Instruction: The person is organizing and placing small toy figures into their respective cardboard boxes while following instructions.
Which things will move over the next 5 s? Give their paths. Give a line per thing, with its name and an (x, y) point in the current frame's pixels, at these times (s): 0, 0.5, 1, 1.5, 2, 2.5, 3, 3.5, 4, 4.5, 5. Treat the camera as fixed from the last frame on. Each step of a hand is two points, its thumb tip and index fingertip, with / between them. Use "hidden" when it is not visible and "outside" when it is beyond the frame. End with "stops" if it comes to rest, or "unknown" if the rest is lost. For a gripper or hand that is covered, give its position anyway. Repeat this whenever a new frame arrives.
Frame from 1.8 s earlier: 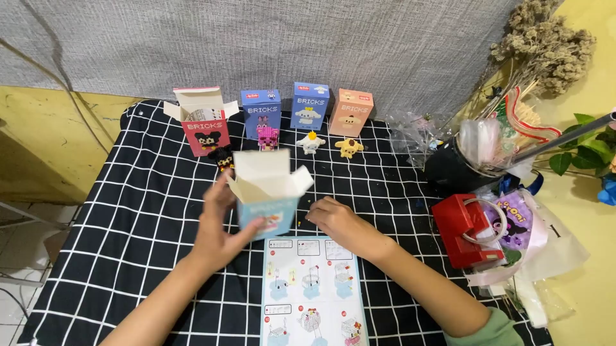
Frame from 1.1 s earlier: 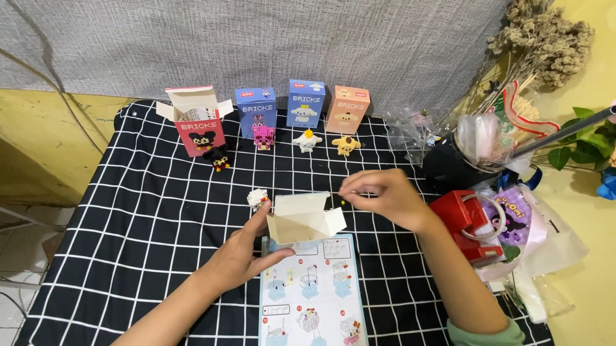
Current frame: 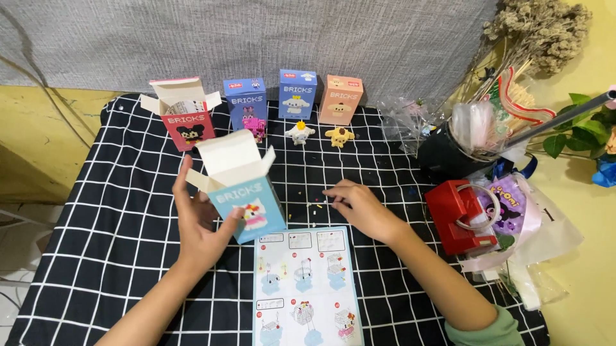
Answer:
light blue Hello Kitty bricks box: (241, 192) (238, 194) (247, 199) (264, 207) (288, 223) (252, 198) (294, 227) (294, 228) (281, 226) (279, 232) (292, 213)
left hand: (238, 211)/(184, 163) (237, 211)/(180, 160) (248, 220)/(195, 161) (261, 231)/(220, 173) (282, 252)/(257, 186) (253, 221)/(207, 162) (285, 252)/(263, 184) (287, 257)/(275, 193) (151, 128)/(158, 134) (124, 103)/(125, 92) (123, 70)/(126, 68)
right hand: (335, 206)/(325, 197) (310, 224)/(299, 212) (305, 220)/(301, 221) (308, 215)/(307, 218) (308, 224)/(295, 216) (319, 189)/(312, 180) (314, 221)/(300, 216) (330, 200)/(323, 195) (297, 229)/(296, 239) (294, 244)/(290, 252) (303, 217)/(300, 215)

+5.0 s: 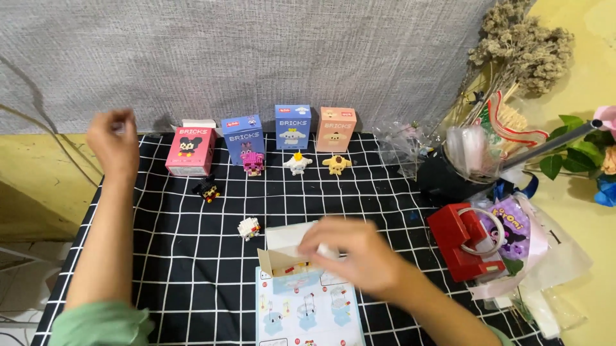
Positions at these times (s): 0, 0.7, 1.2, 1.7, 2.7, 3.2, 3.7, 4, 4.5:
light blue Hello Kitty bricks box: (292, 253) (299, 264) (241, 189) (298, 199) (293, 199) stops
white Hello Kitty brick figure: (248, 228) (248, 228) (248, 228) (248, 228) (248, 228) (248, 228) (270, 248) (284, 261) (308, 285)
left hand: (129, 115)/(131, 113) (291, 303)/(290, 287) (231, 214)/(228, 204) (288, 206)/(289, 202) (200, 150)/(166, 130) (189, 154)/(163, 128) (190, 155)/(171, 134) (186, 160)/(140, 125) (193, 173)/(167, 142)
right hand: (303, 257)/(300, 255) (310, 230)/(290, 223) (300, 231)/(293, 235) (290, 251)/(284, 252) (304, 252)/(300, 256) (297, 193)/(288, 195) (252, 234)/(237, 231) (259, 245)/(235, 236) (316, 296)/(301, 282)

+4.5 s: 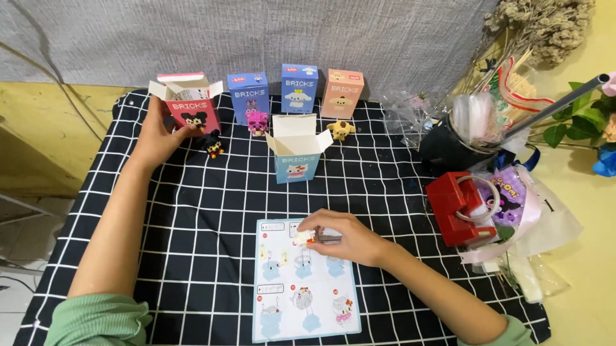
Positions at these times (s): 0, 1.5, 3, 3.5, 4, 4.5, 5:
paper instruction sheet: (305, 280) (316, 284) (276, 294) (281, 296) (285, 293) (287, 294) (274, 235)
white Hello Kitty brick figure: (305, 236) (346, 246) (306, 281) (306, 281) (306, 281) (312, 281) (338, 218)
left hand: (199, 127)/(174, 93) (279, 279)/(271, 217) (270, 290)/(275, 233) (273, 287)/(276, 232) (266, 279)/(265, 227) (260, 296)/(222, 270) (248, 230)/(226, 179)
right hand: (312, 247)/(299, 233) (352, 262)/(334, 239) (335, 230)/(333, 228) (331, 219)/(319, 217) (302, 149)/(297, 146) (314, 299)/(302, 278) (338, 250)/(337, 205)

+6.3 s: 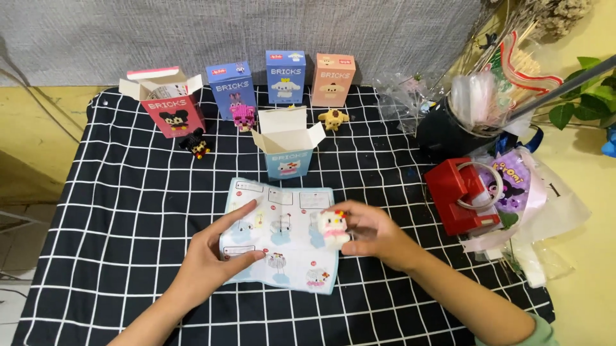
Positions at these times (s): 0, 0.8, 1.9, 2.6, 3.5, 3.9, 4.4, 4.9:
paper instruction sheet: (282, 236) (268, 231) (294, 245) (267, 209) (307, 271) (310, 242) (308, 137) (291, 155)
white Hello Kitty brick figure: (334, 229) (353, 261) (352, 245) (344, 236) hidden hidden (334, 245) (334, 245)
left hand: (262, 255)/(257, 203) (241, 248)/(222, 190) (233, 267)/(265, 226) (233, 230)/(204, 179) (284, 291)/(282, 232) (256, 234)/(269, 211) (286, 171)/(260, 122) (280, 178)/(271, 151)
right hand: (339, 250)/(324, 222) (363, 288)/(344, 239) (360, 268)/(340, 227) (358, 254)/(341, 223) (319, 259)/(327, 270) (352, 229)/(328, 233) (323, 131)/(311, 126) (304, 146)/(297, 153)

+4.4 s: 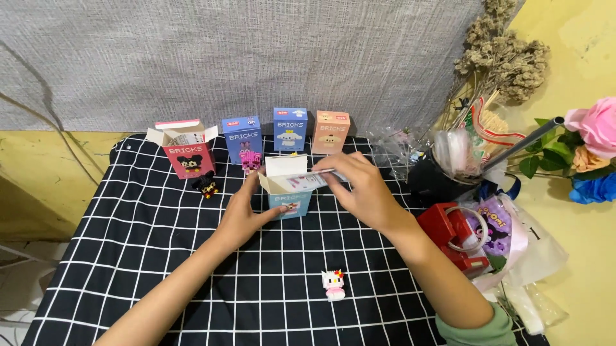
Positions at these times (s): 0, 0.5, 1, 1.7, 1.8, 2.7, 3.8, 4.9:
paper instruction sheet: (310, 180) (295, 195) (284, 196) (288, 194) (287, 194) (298, 193) hidden hidden
left hand: (289, 211)/(268, 167) (283, 216)/(276, 192) (286, 221)/(279, 190) (287, 218)/(266, 170) (284, 218)/(261, 175) (287, 218)/(282, 182) (284, 212)/(269, 186) (287, 231)/(280, 179)
right hand: (323, 175)/(313, 170) (307, 187)/(301, 193) (289, 188)/(275, 183) (289, 186)/(282, 189) (289, 185)/(281, 188) (311, 210)/(313, 185) (299, 200)/(292, 194) (333, 296)/(320, 239)

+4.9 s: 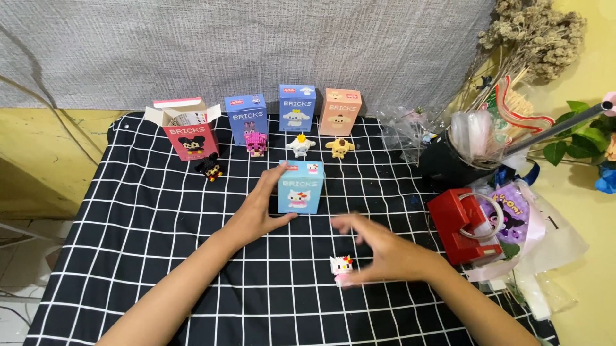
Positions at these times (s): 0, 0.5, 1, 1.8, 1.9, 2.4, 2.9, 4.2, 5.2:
light blue Hello Kitty bricks box: (300, 188) (312, 211) (325, 223) (327, 216) (329, 214) (403, 144) (406, 142) (390, 142) (390, 142)
white Hello Kitty brick figure: (342, 270) (355, 235) (349, 235) (344, 238) (346, 236) (386, 192) (379, 192) (377, 165) (379, 164)
left hand: (294, 217)/(288, 163) (310, 247)/(298, 178) (323, 261)/(311, 189) (322, 254)/(314, 184) (320, 249)/(317, 178) (382, 146)/(396, 120) (396, 136)/(420, 118) (312, 123)/(317, 111) (220, 182)/(197, 163)
right hand: (343, 286)/(329, 226) (351, 250)/(356, 219) (348, 247)/(348, 220) (344, 250)/(342, 228) (344, 250)/(344, 226) (384, 202)/(388, 180) (376, 206)/(377, 184) (376, 173)/(387, 162) (381, 169)/(388, 159)

